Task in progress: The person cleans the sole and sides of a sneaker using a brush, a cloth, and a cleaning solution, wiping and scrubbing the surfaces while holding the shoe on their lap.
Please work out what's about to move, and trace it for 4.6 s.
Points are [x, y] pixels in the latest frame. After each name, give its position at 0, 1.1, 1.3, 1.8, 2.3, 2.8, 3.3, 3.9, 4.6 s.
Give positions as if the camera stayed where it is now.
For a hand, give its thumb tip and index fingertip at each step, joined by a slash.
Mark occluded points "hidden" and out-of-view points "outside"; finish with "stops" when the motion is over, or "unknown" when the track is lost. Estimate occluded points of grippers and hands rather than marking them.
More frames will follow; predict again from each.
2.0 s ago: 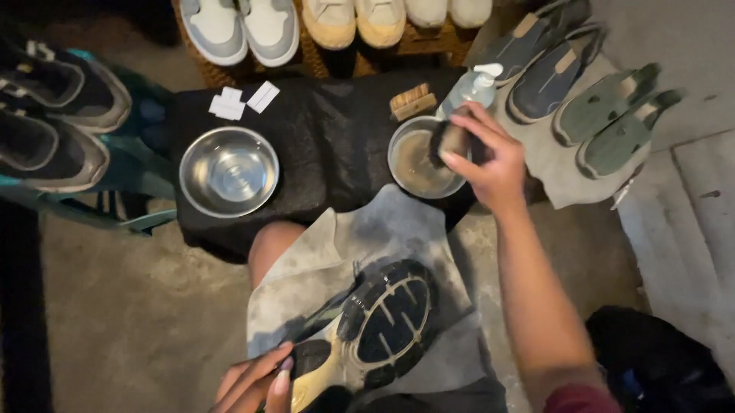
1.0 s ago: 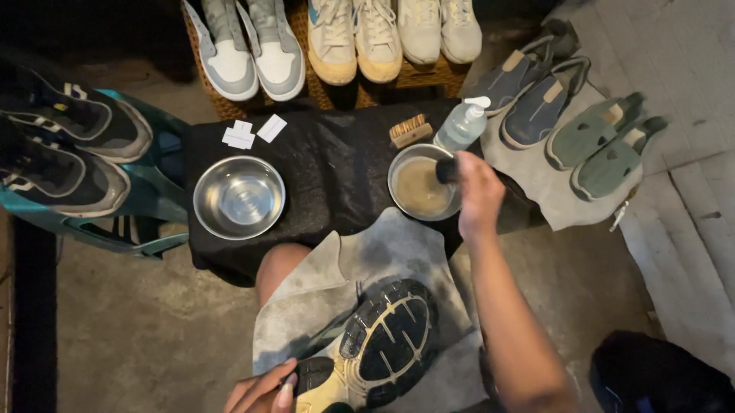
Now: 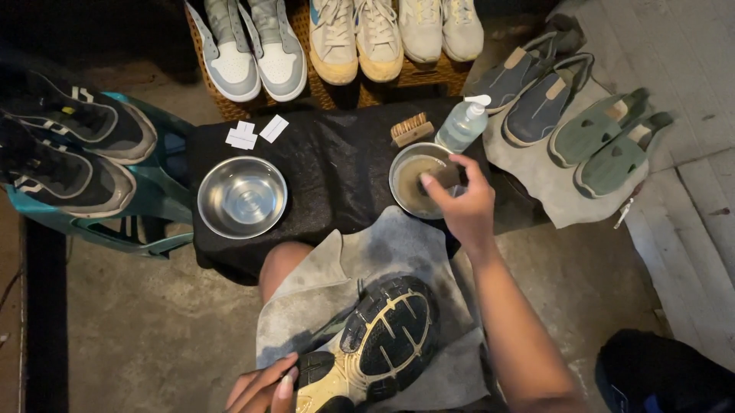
sneaker with black and cream sole: [356, 351] outside outside outside outside outside outside outside outside
wooden brush with black bristles: [442, 179] [386, 365] [427, 299] [419, 284] [417, 313] [410, 337] [395, 353] [389, 360] [437, 306]
left hand: [286, 371]/[300, 361] [297, 410]/outside [308, 412]/outside outside outside outside outside outside outside
right hand: [425, 179]/[446, 161] [358, 391]/[364, 357] [396, 307]/[414, 285] [395, 291]/[408, 270] [389, 322]/[398, 303] [389, 361]/[392, 338] [374, 385]/[374, 355] [364, 398]/[362, 358] [415, 307]/[431, 288]

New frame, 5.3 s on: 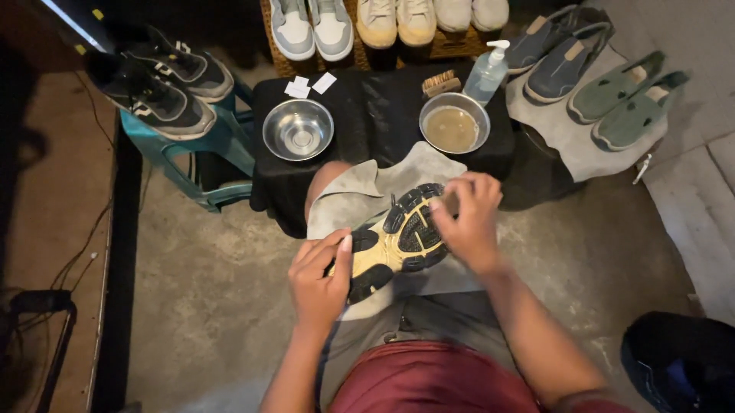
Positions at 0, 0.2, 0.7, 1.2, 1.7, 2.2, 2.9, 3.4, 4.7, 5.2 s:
wooden brush with black bristles: [452, 202] [394, 270] [402, 264] [447, 216] [472, 205] [461, 211] [446, 214] [449, 213] [444, 232] [450, 225]
left hand: [348, 238]/[351, 257] [349, 234]/[351, 257] [346, 235]/[349, 245] [346, 233]/[352, 243] [346, 235]/[350, 247] [340, 230]/[347, 234] [343, 229]/[351, 231] [343, 232]/[350, 233] [342, 222]/[347, 242] [342, 224]/[348, 239]
right hand: [433, 202]/[448, 197] [363, 286]/[384, 259] [368, 273]/[395, 249] [424, 208]/[443, 209] [448, 199]/[464, 199] [439, 203]/[452, 203] [422, 209]/[437, 199] [426, 207]/[440, 204] [418, 236]/[431, 227] [428, 217]/[440, 217]

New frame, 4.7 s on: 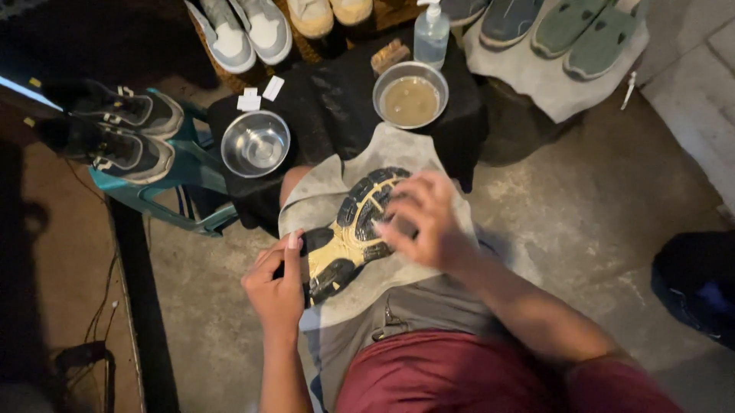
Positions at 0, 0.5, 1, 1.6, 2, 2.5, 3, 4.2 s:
sneaker with black and cream sole: [353, 239] [353, 240] [345, 242] [327, 249] [325, 248] [336, 243] [336, 238] [336, 235]
wooden brush with black bristles: [404, 218] [412, 208] [399, 216] [337, 239] [425, 188] [426, 201] [442, 188] [333, 117]
left hand: [292, 236]/[305, 253] [293, 237]/[305, 250] [255, 258]/[302, 242] [226, 305]/[255, 226] [241, 280]/[269, 227] [275, 251]/[286, 235] [309, 262]/[293, 226] [335, 287]/[302, 222]
right hand: [378, 228]/[390, 216] [387, 205]/[401, 201] [371, 222]/[386, 212] [307, 263]/[319, 248] [399, 192]/[414, 184] [401, 199]/[417, 196] [474, 148]/[434, 171] [325, 88]/[325, 120]

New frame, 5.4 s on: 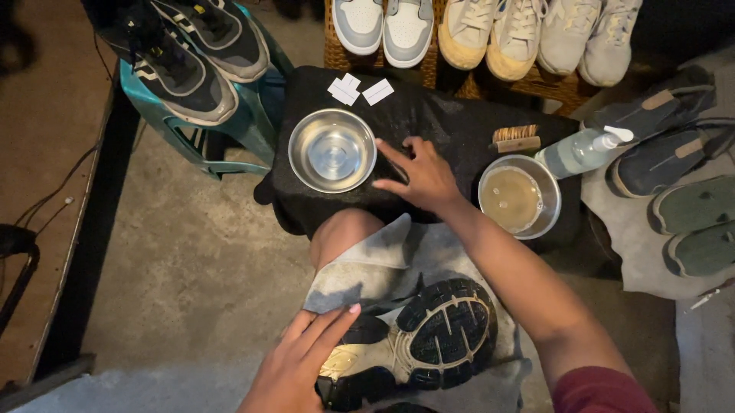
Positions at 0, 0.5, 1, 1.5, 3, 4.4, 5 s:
sneaker with black and cream sole: [400, 346] [398, 351] [408, 360] [418, 370] [421, 385] [430, 392] [432, 395]
light grey cloth: [416, 315] [416, 315] [416, 315] [416, 315] [427, 332] [437, 340] [452, 328]
left hand: [349, 395]/[358, 306] outside/[361, 307] outside/[356, 315] outside/[356, 325] outside/[350, 300] outside/[360, 342] outside/[365, 347]
right hand: [377, 182]/[379, 141] [398, 176]/[407, 128] [508, 313]/[529, 284] [507, 368]/[560, 326] [508, 359]/[531, 323] [494, 396]/[499, 362] [508, 370]/[493, 368]

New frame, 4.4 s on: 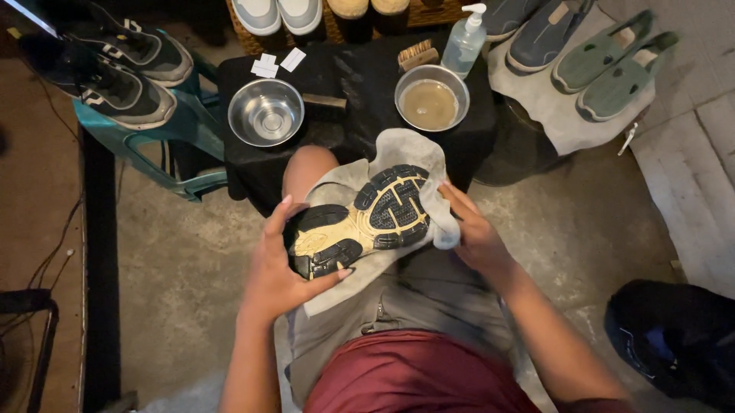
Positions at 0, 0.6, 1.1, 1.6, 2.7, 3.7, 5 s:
sneaker with black and cream sole: [359, 225] [359, 224] [365, 208] [333, 188] [361, 113] [357, 108] [392, 145]
light grey cloth: [388, 225] [395, 208] [437, 205] [407, 177] [424, 138] [426, 116] [460, 154]
left hand: [345, 275]/[286, 195] [351, 271]/[289, 196] [372, 255]/[302, 202] [342, 239]/[272, 224] [345, 197]/[269, 191] [359, 191]/[281, 198] [386, 217]/[302, 229]
right hand: [433, 236]/[430, 211] [431, 206]/[427, 217] [428, 181]/[421, 182] [402, 219]/[397, 216] [326, 228]/[326, 222] [331, 224]/[351, 218] [410, 223]/[390, 201]

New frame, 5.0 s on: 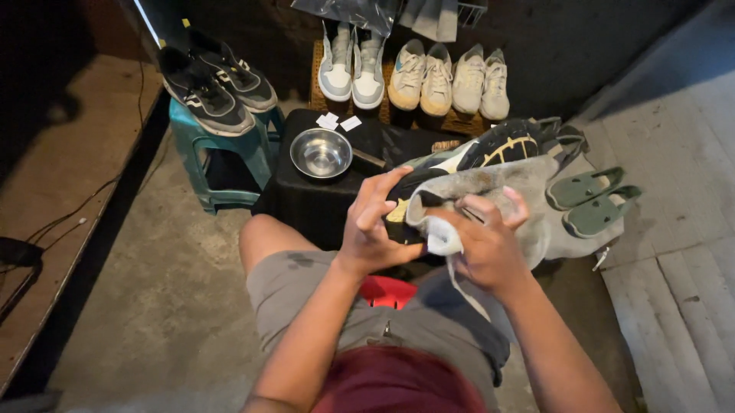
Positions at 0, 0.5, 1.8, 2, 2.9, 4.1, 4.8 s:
sneaker with black and cream sole: [462, 174] [453, 173] [450, 187] [447, 193] [453, 169] [462, 164] [450, 182]
light grey cloth: [488, 209] [475, 197] [521, 186] [516, 186] [471, 204] [450, 196] [505, 196]
left hand: [436, 229]/[391, 209] [436, 231]/[389, 219] [435, 243]/[371, 228] [440, 250]/[382, 249] [441, 237]/[383, 243] [439, 224]/[415, 189] [433, 237]/[393, 210]
right hand: [449, 240]/[436, 223] [441, 241]/[437, 217] [534, 169]/[555, 137] [530, 133]/[542, 115] [485, 174]/[484, 176] [452, 212]/[458, 202] [541, 112]/[552, 138]

